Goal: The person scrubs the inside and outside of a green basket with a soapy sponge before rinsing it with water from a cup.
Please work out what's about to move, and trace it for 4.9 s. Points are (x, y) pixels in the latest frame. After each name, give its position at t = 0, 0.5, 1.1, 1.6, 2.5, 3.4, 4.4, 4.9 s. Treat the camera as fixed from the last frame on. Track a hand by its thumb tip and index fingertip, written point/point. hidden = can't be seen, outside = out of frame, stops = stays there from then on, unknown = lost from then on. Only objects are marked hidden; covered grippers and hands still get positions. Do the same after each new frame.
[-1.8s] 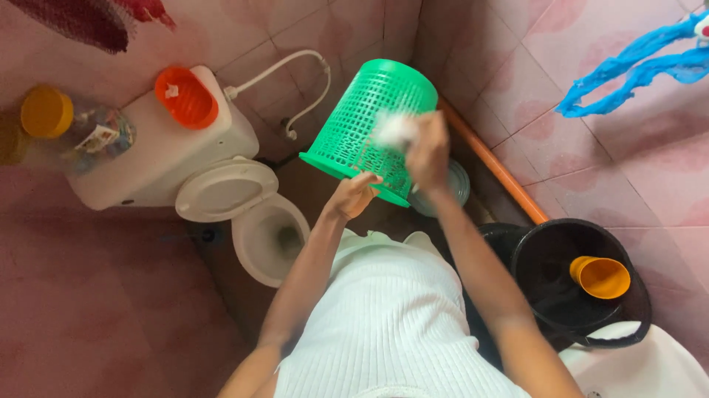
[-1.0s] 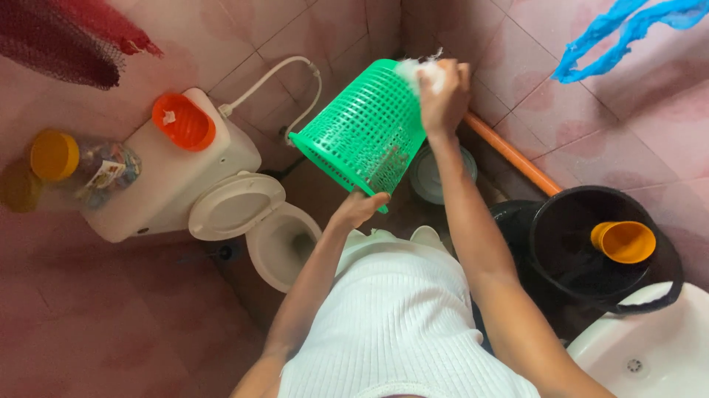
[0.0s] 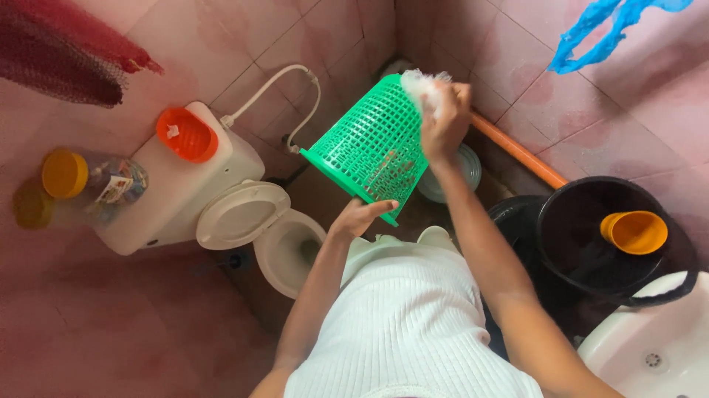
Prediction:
green plastic basket: (371, 147) (349, 141) (327, 147) (355, 139) (374, 119) (387, 146) (380, 133) (391, 130)
white mesh sponge: (424, 93) (365, 162) (344, 183) (430, 121) (507, 70) hidden (329, 154) (379, 106)
left hand: (392, 203)/(394, 182) (334, 177)/(352, 159) (320, 172)/(340, 156) (347, 153)/(347, 129) (349, 180)/(351, 164) (338, 203)/(325, 157) (333, 185)/(329, 155) (351, 179)/(345, 156)
right hand: (424, 92)/(434, 80) (364, 167)/(376, 155) (345, 197)/(352, 181) (411, 134)/(422, 119) (509, 57)/(516, 64) (350, 133)/(354, 127) (336, 162)/(332, 149) (394, 101)/(387, 95)

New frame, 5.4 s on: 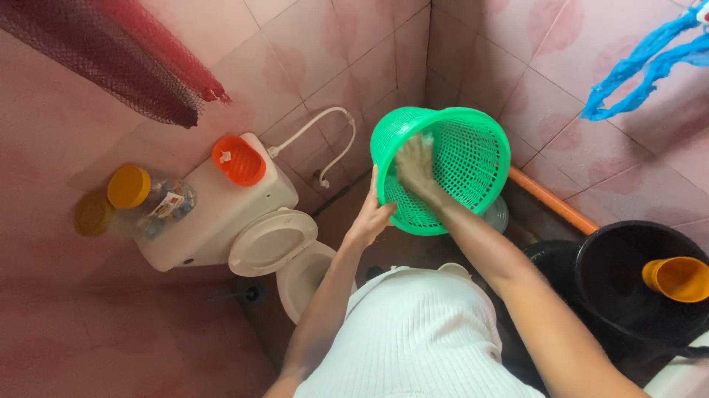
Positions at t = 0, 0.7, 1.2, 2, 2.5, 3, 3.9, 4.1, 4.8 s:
green plastic basket: (441, 168) (444, 178) (441, 177) (444, 187) (442, 178) (476, 177) (535, 164) (529, 165) (510, 175)
white mesh sponge: (419, 144) (394, 172) (388, 177) (405, 156) (406, 212) (436, 204) (508, 205) (503, 205) (490, 213)
orange plastic cup: (678, 279) (678, 279) (678, 279) (678, 279) (678, 279) (678, 279) (678, 279) (643, 263) (602, 241)
left hand: (394, 208)/(376, 165) (387, 213)/(388, 183) (391, 213)/(399, 201) (397, 222)/(397, 201) (408, 219)/(412, 209) (423, 203)/(440, 204) (495, 198)/(507, 201) (491, 199)/(503, 202) (477, 206)/(487, 208)
right hand: (400, 165)/(395, 143) (393, 168)/(387, 164) (385, 195)/(387, 168) (398, 166)/(416, 151) (415, 220)/(407, 208) (439, 229)/(451, 198) (611, 250)/(642, 254) (582, 250)/(632, 254) (582, 253)/(586, 248)

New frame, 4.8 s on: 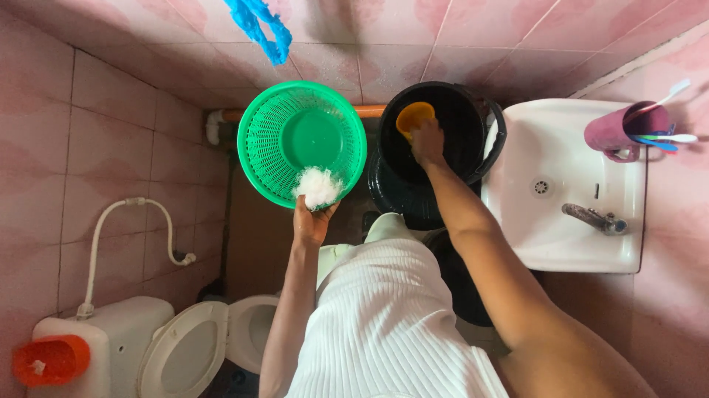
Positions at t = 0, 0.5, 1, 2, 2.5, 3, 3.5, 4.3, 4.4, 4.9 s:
green plastic basket: (301, 144) (299, 145) (305, 143) (157, 118) (122, 100) (125, 98) (112, 96) (123, 88) (119, 87) (136, 95)
white mesh sponge: (318, 187) (317, 187) (320, 185) (193, 152) (163, 136) (159, 137) (153, 132) (156, 140) (153, 138) (171, 140)
orange plastic cup: (415, 121) (425, 147) (405, 129) (182, 167) (130, 180) (123, 184) (118, 183) (56, 150) (59, 149) (228, 214)
left hand: (301, 194)/(315, 183) (301, 194)/(314, 183) (304, 192)/(317, 182) (186, 162)/(190, 149) (151, 147)/(160, 132) (148, 139)/(159, 123) (140, 141)/(150, 127) (152, 148)/(154, 135) (150, 149)/(151, 136) (160, 153)/(158, 142)
right hand: (414, 139)/(414, 133) (399, 150)/(400, 145) (401, 143)/(401, 138) (199, 159)/(199, 154) (159, 165)/(160, 156) (131, 154)/(132, 154) (153, 163)/(157, 163) (94, 114)/(99, 114) (108, 122)/(115, 121) (237, 198)/(240, 194)

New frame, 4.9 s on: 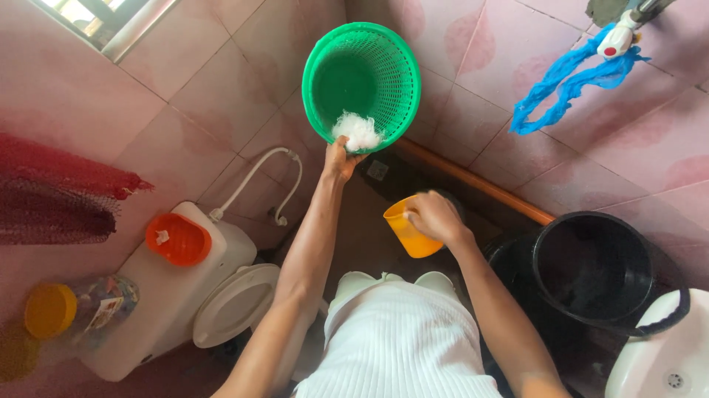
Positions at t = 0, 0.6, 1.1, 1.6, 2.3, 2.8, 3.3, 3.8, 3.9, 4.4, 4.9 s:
green plastic basket: (361, 87) (360, 89) (373, 126) (391, 147) (423, 159) (413, 152) (376, 144) (381, 150) (382, 154) (362, 148) (373, 156)
white mesh sponge: (357, 132) (361, 135) (379, 167) (391, 188) (390, 182) (363, 160) (338, 139) (348, 150) (351, 144) (337, 136) (346, 136)
orange plastic cup: (413, 227) (411, 173) (516, 206) (549, 253) (568, 266) stops
left hand: (346, 137)/(344, 127) (349, 143)/(357, 134) (368, 171)/(379, 161) (379, 189)/(388, 180) (382, 186)/(391, 182) (368, 198)/(355, 163) (324, 174)/(328, 162) (336, 185)/(339, 175) (333, 186)/(332, 164) (328, 194)/(309, 158) (351, 213)/(338, 195)
right hand: (406, 214)/(407, 212) (417, 168)/(418, 167) (516, 211)/(517, 212) (520, 233)/(527, 228) (393, 189)/(397, 175) (368, 138)/(374, 131) (335, 143)/(333, 132) (342, 132)/(341, 131) (344, 129)/(340, 128) (333, 147)/(330, 136) (338, 128)/(338, 125)

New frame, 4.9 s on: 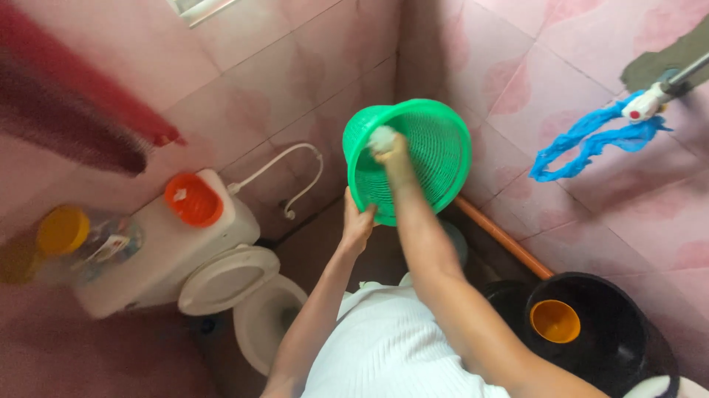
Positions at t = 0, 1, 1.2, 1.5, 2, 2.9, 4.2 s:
green plastic basket: (407, 159) (417, 176) (403, 168) (408, 170) (434, 184) (434, 187) (439, 192)
white mesh sponge: (382, 139) (369, 164) (358, 181) (379, 181) (391, 161) (383, 170) (385, 172)
left hand: (372, 206)/(364, 187) (382, 222)/(386, 214) (373, 216)/(374, 202) (376, 214)/(375, 199) (388, 228)/(390, 207) (385, 227)/(385, 205) (396, 236)/(398, 219)
right hand: (377, 130)/(377, 127) (363, 160)/(368, 153) (356, 178)/(355, 183) (377, 174)/(385, 159) (385, 164)/(396, 154) (387, 172)/(389, 163) (386, 171)/(387, 155)

